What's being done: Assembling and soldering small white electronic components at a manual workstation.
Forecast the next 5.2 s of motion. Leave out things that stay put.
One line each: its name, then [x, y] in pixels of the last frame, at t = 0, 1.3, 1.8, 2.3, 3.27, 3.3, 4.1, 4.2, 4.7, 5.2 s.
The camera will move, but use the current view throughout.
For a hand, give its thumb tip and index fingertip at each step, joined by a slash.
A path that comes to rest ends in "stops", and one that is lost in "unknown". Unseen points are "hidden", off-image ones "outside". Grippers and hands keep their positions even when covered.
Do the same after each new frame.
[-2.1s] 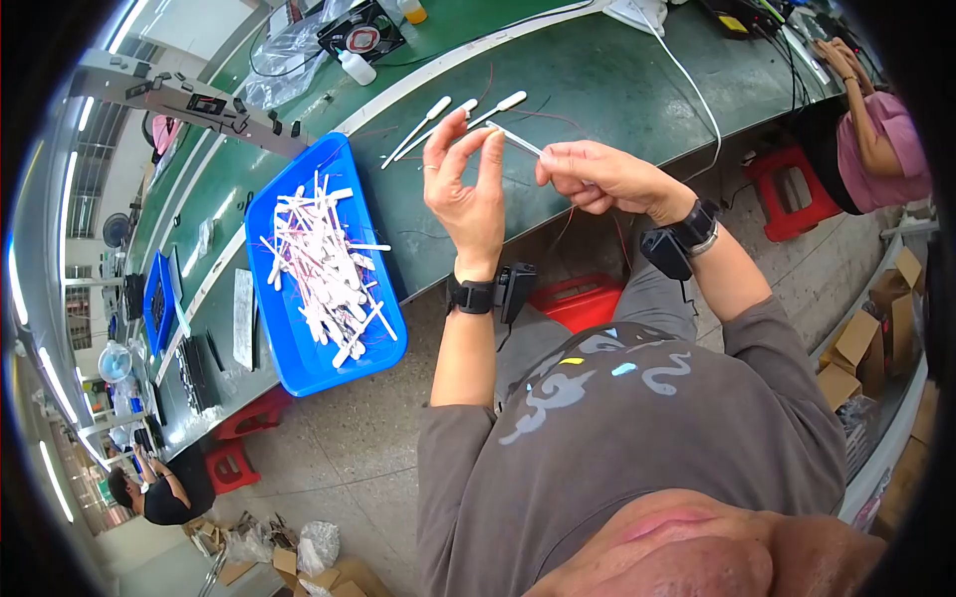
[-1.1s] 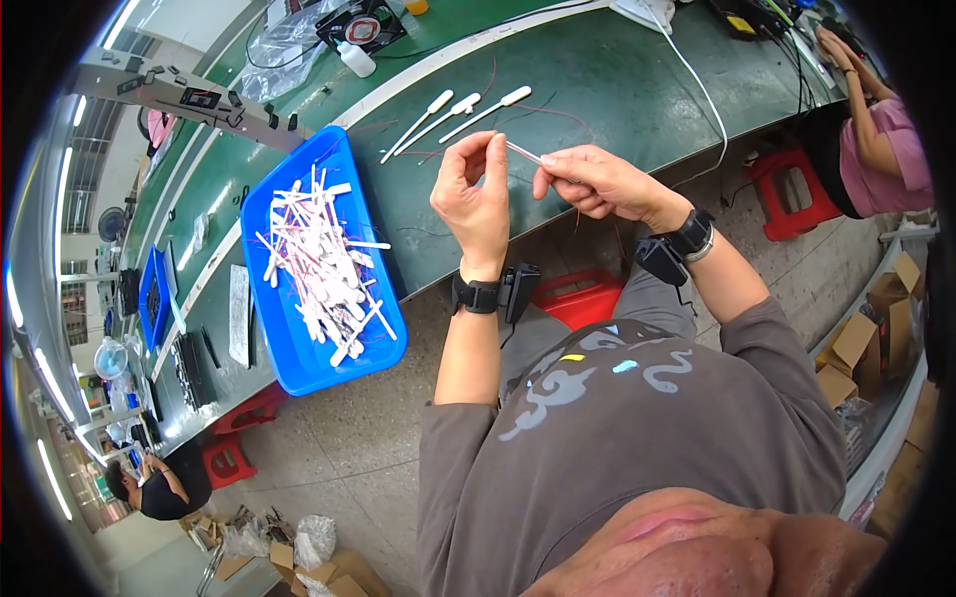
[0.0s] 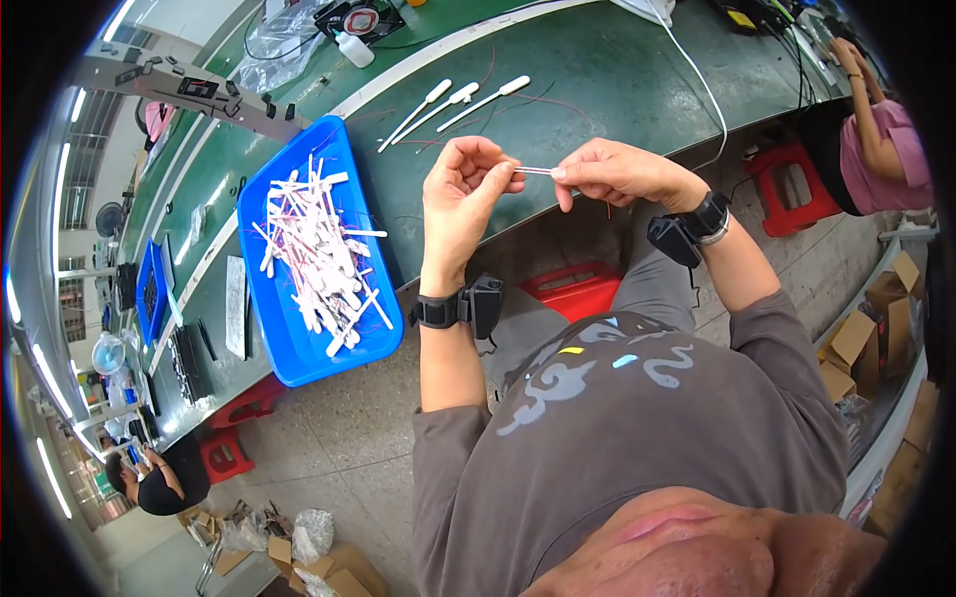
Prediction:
left hand: [506, 165]/[501, 147] [503, 177]/[512, 169] [503, 173]/[509, 161] [505, 170]/[510, 159] [497, 169]/[499, 177] [497, 169]/[500, 177] [501, 176]/[511, 167] [501, 176]/[511, 163] [508, 175]/[505, 155] [497, 167]/[515, 164]
right hand: [557, 173]/[573, 209] [550, 183]/[568, 218] [545, 180]/[566, 199] [547, 180]/[569, 197] [545, 184]/[567, 192] [544, 184]/[566, 192] [540, 180]/[571, 219] [540, 181]/[570, 219] [540, 183]/[574, 217] [562, 153]/[560, 197]

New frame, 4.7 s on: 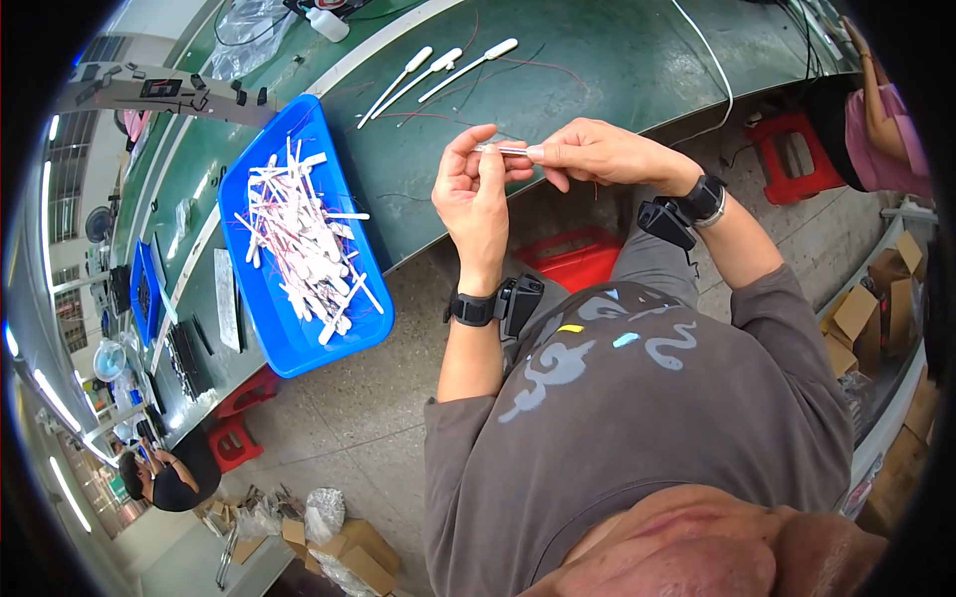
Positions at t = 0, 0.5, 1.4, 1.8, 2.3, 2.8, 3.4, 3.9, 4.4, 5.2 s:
white stick component with red and black wires: [529, 152] [528, 144] [507, 140] [509, 141] [511, 139] [521, 140] [534, 146] [547, 133] [537, 125] [538, 129]
left hand: [497, 147]/[493, 125] [484, 138]/[504, 134] [460, 140]/[482, 138] [459, 140]/[481, 139] [461, 140]/[483, 138] [471, 145]/[487, 141] [480, 146]/[498, 143] [480, 149]/[478, 150] [542, 150]/[539, 138] [499, 159]/[498, 143]
right hand: [533, 154]/[571, 188] [556, 121]/[554, 168] [602, 142]/[602, 150] [601, 143]/[594, 150] [597, 140]/[589, 137] [598, 133]/[587, 136] [602, 125]/[591, 131] [613, 106]/[601, 107] [600, 106]/[593, 106] [601, 104]/[600, 100]

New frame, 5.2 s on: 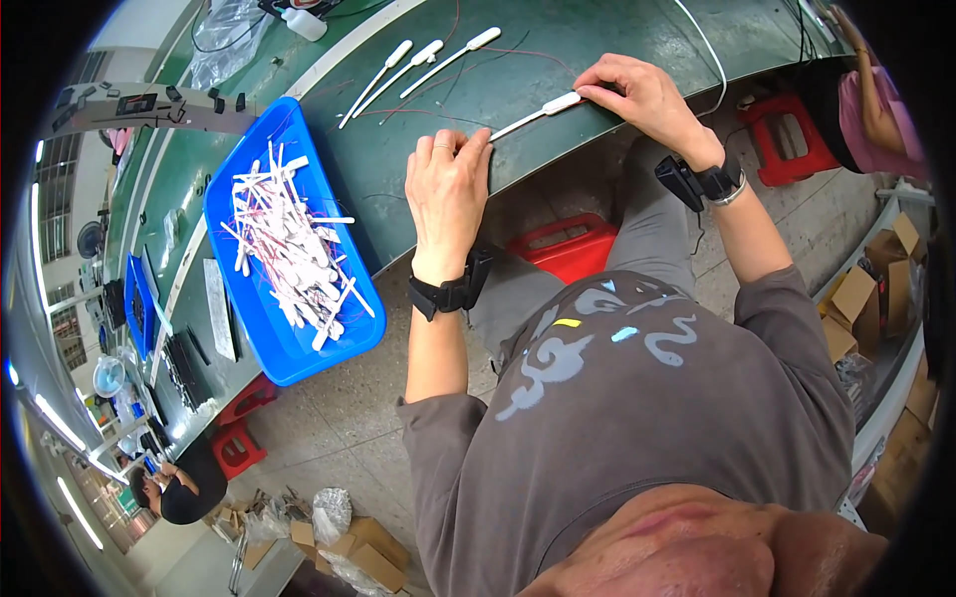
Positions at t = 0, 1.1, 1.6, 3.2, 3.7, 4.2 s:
white stick component with red and black wires: [526, 119] [535, 118] [546, 126] [540, 118] [547, 143] [553, 143]
left hand: [486, 152]/[484, 136] [529, 127]/[527, 118] [541, 133]/[532, 121] [472, 137]/[462, 110] [486, 135]/[461, 86] [491, 127]/[479, 74]
right hand: [590, 91]/[589, 87] [570, 116]/[564, 100] [564, 124]/[559, 118] unknown

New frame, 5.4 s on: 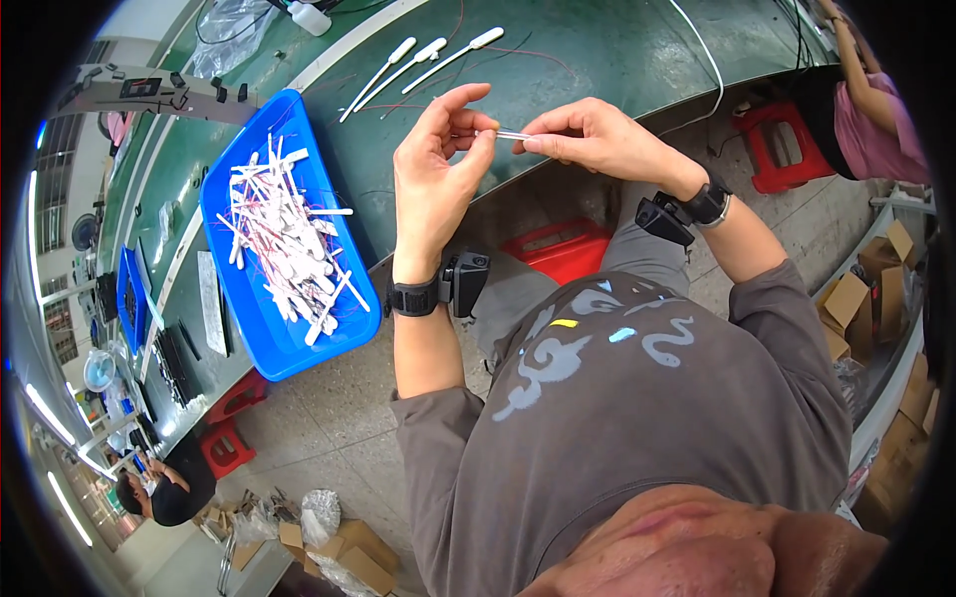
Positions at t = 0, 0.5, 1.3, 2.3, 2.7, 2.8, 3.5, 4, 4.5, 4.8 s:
white stick component with red and black wires: [547, 140] [536, 136] [497, 122] [497, 130] [496, 131] [500, 132] [517, 132] [523, 142] [462, 129] [471, 127]
left hand: [494, 134]/[481, 89] [513, 133]/[509, 113] unknown
right hand: [531, 144]/[522, 147] [531, 139]/[520, 150] [571, 140]/[560, 141] [580, 136]/[584, 140] [581, 138]/[578, 137] [582, 137]/[578, 138] [587, 133]/[588, 141] [582, 128]/[590, 135] [598, 70]/[582, 64] [608, 65]/[590, 59]

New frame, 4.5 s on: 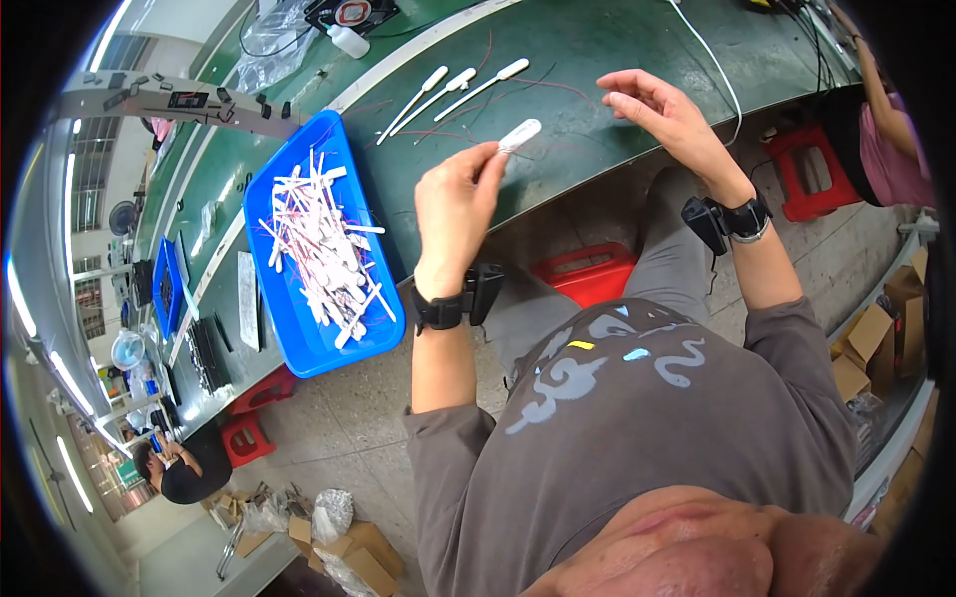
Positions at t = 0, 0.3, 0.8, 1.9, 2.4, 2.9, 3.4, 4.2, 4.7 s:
white stick component with red and black wires: [490, 155] [506, 148] [579, 193] [563, 219] [559, 187] [549, 150] [507, 112] stops
left hand: [502, 162]/[498, 150] [509, 147]/[515, 146] [561, 193]/[581, 201] [563, 223]/[568, 220] [559, 198]/[566, 201] [550, 157]/[557, 159] [464, 99]/[456, 91] [421, 90]/[421, 93] [442, 89]/[433, 84]
right hand: [614, 102]/[601, 96] [625, 97]/[609, 90] [606, 146]/[577, 145] [615, 205]/[608, 209] [609, 166]/[603, 171] [608, 131]/[604, 134] [641, 81]/[629, 88] stops

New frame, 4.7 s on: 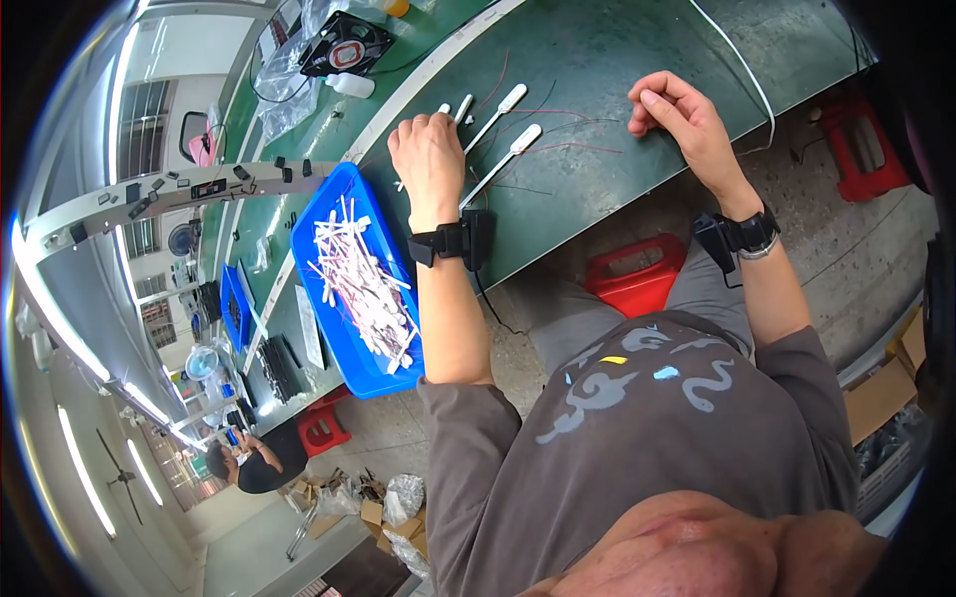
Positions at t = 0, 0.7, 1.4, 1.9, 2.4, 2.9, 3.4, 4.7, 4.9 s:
white stick component with rounded head: [420, 145] [413, 136] [417, 121] [531, 174] [555, 191] [556, 195] [555, 174] [558, 190] [551, 193]
left hand: [451, 123]/[442, 119] [421, 116]/[415, 114] [403, 97]/[402, 79] [538, 156]/[534, 123] [562, 181]/[557, 151] [562, 189]/[559, 160] [570, 173]/[563, 154] [571, 185]/[567, 170] [567, 187]/[560, 170]
right hand: [649, 97]/[635, 102] [648, 99]/[633, 104] [638, 94]/[625, 96] [575, 134]/[540, 106] [581, 162]/[556, 152] [586, 165]/[561, 159] [604, 146]/[576, 117] [596, 179]/[574, 145] [595, 178]/[572, 145]

